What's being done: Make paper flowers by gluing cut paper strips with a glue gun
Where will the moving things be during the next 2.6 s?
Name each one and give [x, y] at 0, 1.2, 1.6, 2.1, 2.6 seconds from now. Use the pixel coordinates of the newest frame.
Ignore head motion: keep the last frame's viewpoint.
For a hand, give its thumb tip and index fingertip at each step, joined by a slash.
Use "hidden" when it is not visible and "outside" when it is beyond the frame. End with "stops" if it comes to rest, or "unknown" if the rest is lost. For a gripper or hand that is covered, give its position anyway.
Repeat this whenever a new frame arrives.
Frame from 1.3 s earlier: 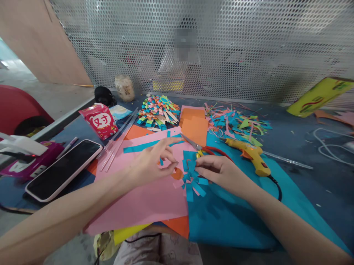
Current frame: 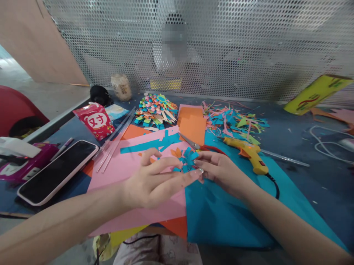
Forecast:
blue, pink and orange paper flower: [187, 160] [190, 152] [186, 165] [190, 173] [190, 183]
left hand: [179, 177]/[196, 181] [174, 148]/[169, 144] [178, 165]/[182, 148] [174, 168]/[188, 161] [173, 166]/[180, 169]
right hand: [190, 163]/[193, 163] [209, 159]/[200, 154] [200, 165]/[192, 162] [198, 172]/[192, 170] [198, 170]/[197, 169]

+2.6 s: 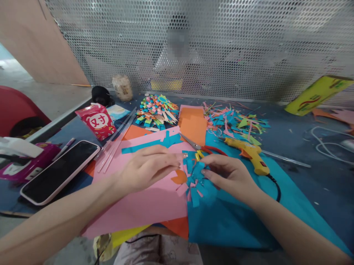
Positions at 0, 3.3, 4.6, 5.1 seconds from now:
blue, pink and orange paper flower: [191, 183] [225, 134] [225, 139] [221, 137]
left hand: [175, 167]/[181, 170] [167, 137]/[170, 140] [204, 218]/[220, 222] outside
right hand: [200, 171]/[199, 169] [230, 132]/[237, 134] [225, 136]/[230, 138] [224, 137]/[231, 137]

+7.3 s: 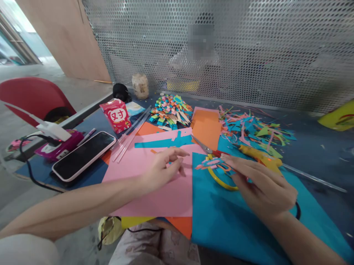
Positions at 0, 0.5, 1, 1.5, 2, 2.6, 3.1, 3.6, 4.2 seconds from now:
blue, pink and orange paper flower: [211, 164] [206, 182] [201, 185] [192, 163] [197, 172] [196, 173] [207, 156] [190, 181] [193, 182]
left hand: [184, 158]/[189, 155] [189, 161]/[194, 152] [193, 171]/[193, 155] [186, 154]/[179, 149] [191, 164]/[188, 153] [191, 165]/[186, 147] [175, 151]/[173, 137] [170, 152]/[172, 133] [192, 177]/[204, 159]
right hand: [230, 169]/[228, 159] [233, 199]/[211, 190] [220, 205]/[205, 201] [221, 165]/[214, 150] [207, 170]/[209, 172] [206, 170]/[208, 172] [220, 158]/[220, 161] [207, 189]/[199, 183] [200, 179]/[195, 171]

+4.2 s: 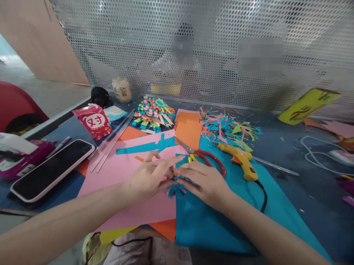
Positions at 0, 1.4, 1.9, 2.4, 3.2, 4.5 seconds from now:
yellow hot glue gun: [241, 158] [239, 154] [240, 154] [261, 126] [237, 134] [211, 155]
left hand: [174, 178]/[183, 160] [158, 151]/[163, 139] [160, 154]/[161, 137] [166, 165]/[170, 158] [165, 158]/[174, 146] [167, 151]/[162, 163]
right hand: [180, 179]/[175, 172] [227, 151]/[247, 163] [229, 154]/[246, 164] [256, 138]/[265, 150] [231, 144]/[246, 153] [208, 165]/[217, 158]

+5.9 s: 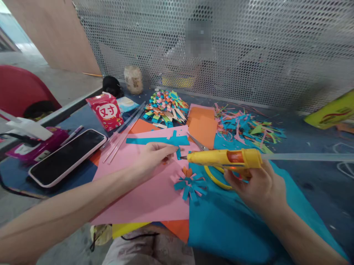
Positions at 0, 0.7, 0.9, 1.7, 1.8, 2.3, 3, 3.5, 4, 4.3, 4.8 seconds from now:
blue, pink and orange paper flower: [190, 183] [190, 183] [190, 183] [190, 183] [190, 183] [189, 184] [188, 173] [208, 158] [209, 163] [209, 162] [207, 167]
yellow hot glue gun: [229, 160] [226, 159] [224, 158] [269, 155] [269, 155] [268, 160] stops
short blue paper strip: [179, 153] [179, 154] [179, 152] [175, 143] [176, 142] [176, 143] [174, 141] [170, 135] [173, 140] [174, 141] [175, 145]
left hand: [181, 147]/[174, 157] [181, 148]/[172, 159] [181, 148]/[170, 158] [179, 143]/[174, 152] [181, 146]/[176, 152] [177, 145]/[177, 152] [174, 143]/[175, 149] [173, 140]/[171, 148] [176, 142]/[174, 151] [178, 145]/[175, 151] [179, 149]/[181, 149]
right hand: [226, 167]/[231, 158] [229, 168]/[228, 160] [229, 166]/[229, 161] [264, 157]/[270, 164] [261, 154]/[268, 159] [204, 182]/[194, 175] [200, 179]/[190, 173] [221, 151]/[216, 152] [211, 164]/[210, 158] [213, 167]/[213, 160] [212, 168]/[211, 164]

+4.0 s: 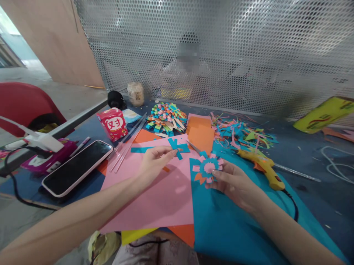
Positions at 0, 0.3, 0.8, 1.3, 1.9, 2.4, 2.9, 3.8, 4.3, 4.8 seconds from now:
blue, pink and orange paper flower: [209, 168] [209, 167] [207, 172] [206, 171] [206, 176] [206, 176] [206, 186] stops
short blue paper strip: [175, 148] [176, 149] [178, 152] [177, 155] [183, 164] [184, 167] [191, 171] [178, 178] [175, 180] [176, 181]
left hand: [179, 150]/[177, 158] [180, 152]/[178, 159] [181, 156]/[183, 157] [183, 157]/[184, 162] [191, 169]/[195, 176] [190, 172]/[197, 176] [190, 177]/[194, 165] [194, 180]/[185, 179] [194, 180]/[178, 182] [195, 181]/[184, 182]
right hand: [211, 170]/[210, 164] [212, 172]/[212, 166] [211, 173]/[210, 169] [209, 175]/[210, 166] [205, 180]/[207, 173] [205, 180]/[206, 172] [222, 202]/[212, 190] [218, 206]/[199, 205] [214, 213]/[204, 207] [214, 211]/[203, 209]

